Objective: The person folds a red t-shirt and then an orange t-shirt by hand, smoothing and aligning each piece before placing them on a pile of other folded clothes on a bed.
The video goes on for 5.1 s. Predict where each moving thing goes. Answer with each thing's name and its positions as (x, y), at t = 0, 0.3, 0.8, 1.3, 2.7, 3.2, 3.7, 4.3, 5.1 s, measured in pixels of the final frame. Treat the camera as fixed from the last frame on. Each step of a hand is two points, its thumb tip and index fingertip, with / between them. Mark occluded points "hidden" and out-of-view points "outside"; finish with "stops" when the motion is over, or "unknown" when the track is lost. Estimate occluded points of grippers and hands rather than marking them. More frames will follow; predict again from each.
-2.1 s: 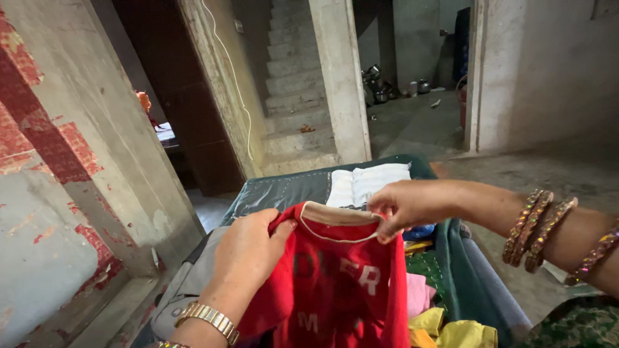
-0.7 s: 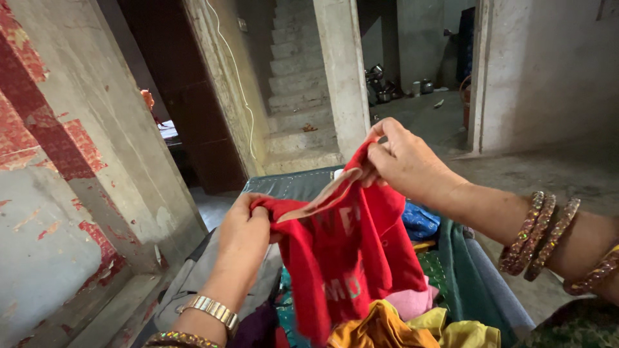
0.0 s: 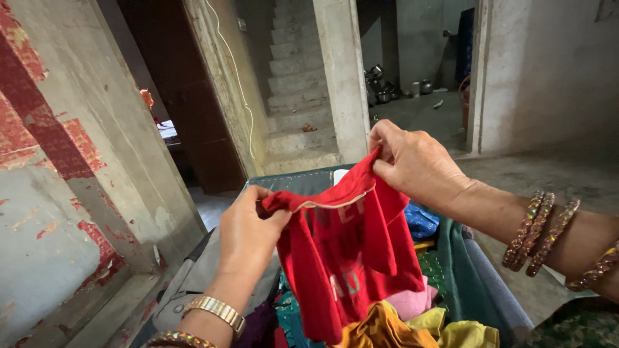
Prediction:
red t-shirt: (346, 251) (348, 261) (340, 257) (335, 252) (338, 285) (348, 284) (363, 285) (378, 286) (339, 279)
left hand: (286, 210)/(272, 201) (306, 224)/(274, 209) (306, 220)/(281, 221) (294, 213)/(265, 205) (285, 242)/(283, 233) (282, 254)/(288, 234) (300, 275)/(310, 252) (313, 293)/(314, 299) (294, 229)/(287, 228)
right hand: (378, 160)/(377, 147) (374, 168)/(377, 158) (369, 182)/(374, 171) (376, 175)/(372, 164) (361, 204)/(359, 197) (373, 211)/(359, 222) (373, 206)/(362, 218) (382, 202)/(373, 216) (371, 221)/(354, 214)

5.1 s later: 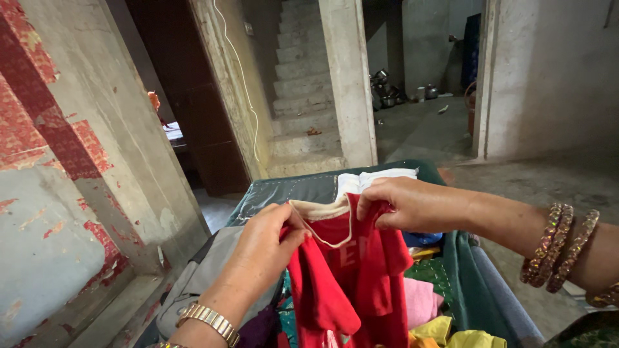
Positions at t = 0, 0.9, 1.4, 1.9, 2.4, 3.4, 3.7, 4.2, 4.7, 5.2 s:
red t-shirt: (348, 285) (354, 280) (352, 278) (349, 278) (348, 278) (340, 279) (336, 283) (349, 298) (345, 295) (344, 293)
left hand: (303, 233)/(296, 233) (309, 234)/(296, 231) (309, 229)/(295, 227) (308, 231)/(293, 228) (310, 232)/(294, 230) (284, 247)/(290, 247) (298, 239)/(307, 228) (320, 224)/(330, 212) (326, 210)/(314, 193) (342, 243)/(325, 188)
right hand: (381, 226)/(364, 219) (367, 225)/(374, 204) (380, 205)/(381, 198) (374, 218)/(368, 218) (368, 208)/(372, 202) (376, 222)/(364, 217) (370, 219)/(355, 222) (337, 232)/(321, 230) (343, 223)/(329, 219) (345, 222)/(328, 203)

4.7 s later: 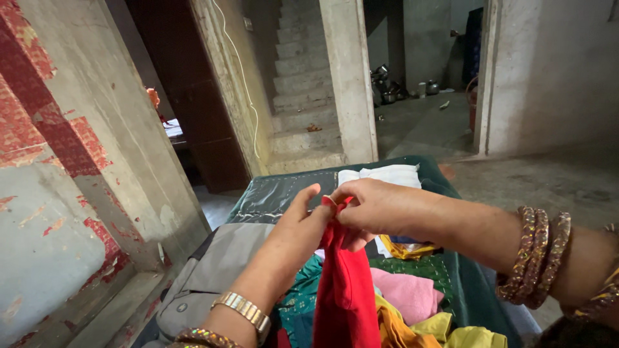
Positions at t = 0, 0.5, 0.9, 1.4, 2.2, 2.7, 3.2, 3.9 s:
red t-shirt: (346, 290) (345, 288) (344, 284) (356, 280) (352, 275) (347, 248) (348, 241) (338, 243)
left hand: (327, 205)/(316, 188) (343, 239)/(326, 183) (319, 238)/(325, 188) (334, 227)/(321, 174) (336, 221)/(335, 214) (326, 262)/(308, 242) (331, 257)/(327, 233) (332, 239)/(328, 226)
right hand: (344, 218)/(330, 214) (347, 217)/(329, 198) (351, 187)/(348, 174) (351, 236)/(347, 215) (350, 224)/(347, 208) (346, 188)/(347, 178) (344, 183)/(343, 173) (354, 162)/(357, 153)

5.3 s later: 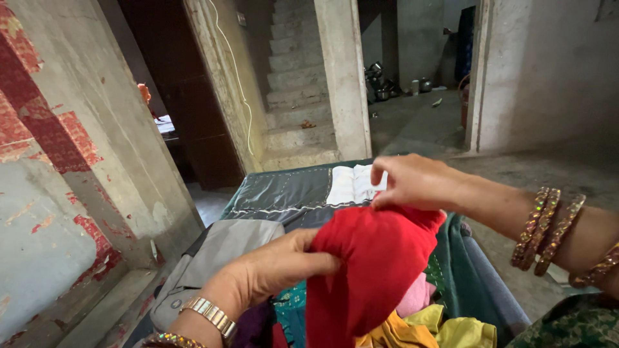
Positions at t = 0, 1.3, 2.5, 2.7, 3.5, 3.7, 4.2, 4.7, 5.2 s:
red t-shirt: (368, 266) (355, 259) (365, 262) (364, 262) (350, 254) (345, 245) (328, 211) (327, 224) (340, 204)
left hand: (340, 266)/(358, 259) (349, 250)/(356, 256) (357, 254)/(364, 247) (356, 250)/(365, 243) (338, 235)/(352, 226) (333, 218)/(348, 202) (301, 171)/(307, 158) (296, 170)/(310, 166) (282, 167)/(297, 183)
right hand: (372, 207)/(381, 183) (357, 165)/(360, 157) (361, 194)/(360, 188) (365, 194)/(360, 189) (332, 171)/(316, 201) (342, 153)/(314, 186) (368, 128)/(315, 165) (324, 202)/(311, 194) (340, 176)/(329, 174)

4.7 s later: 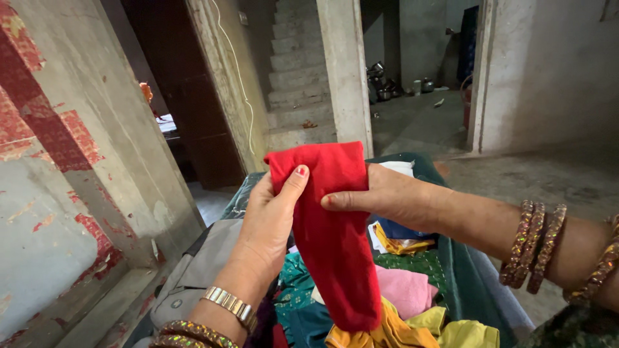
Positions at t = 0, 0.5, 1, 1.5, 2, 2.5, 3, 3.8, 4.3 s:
red t-shirt: (332, 222) (344, 203) (321, 190) (325, 211) (325, 199) (320, 188) (307, 223) (320, 198) (334, 204)
left hand: (301, 168)/(314, 165) (286, 165)/(301, 182) (359, 263)/(359, 239) (350, 261)/(352, 255) (351, 242)/(348, 233) (336, 229)/(333, 212) (281, 176)/(326, 184) (276, 182)/(292, 174) (321, 210)/(317, 168)
right hand: (328, 201)/(315, 192) (344, 175)/(333, 173) (340, 157)/(314, 170) (332, 175)/(319, 196) (338, 164)/(322, 189) (345, 158)/(318, 175) (334, 217)/(310, 189) (341, 174)/(324, 166) (346, 187)/(339, 182)

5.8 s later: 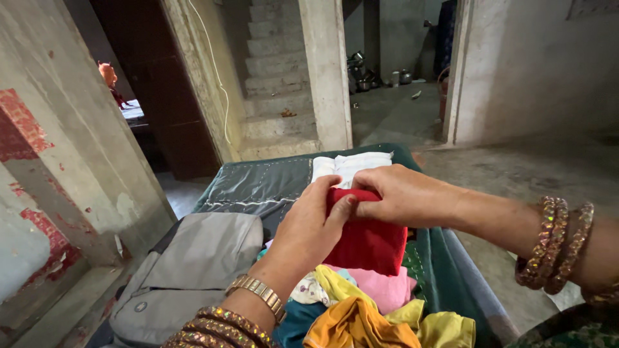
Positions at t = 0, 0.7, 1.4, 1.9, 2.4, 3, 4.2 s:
red t-shirt: (366, 235) (328, 228) (318, 218) (313, 228) (311, 249) (312, 248) (306, 270)
left hand: (348, 198)/(337, 177) (292, 163)/(294, 166) (280, 162)/(295, 179) (283, 164)/(297, 184) (292, 168)/(292, 184) (290, 164)/(291, 184) (297, 179)/(298, 202)
right hand: (354, 211)/(359, 200) (320, 192)/(337, 199) (314, 172)/(319, 179) (313, 196)/(324, 197) (301, 211)/(302, 210) (307, 213)/(314, 211) (305, 256)/(304, 257)

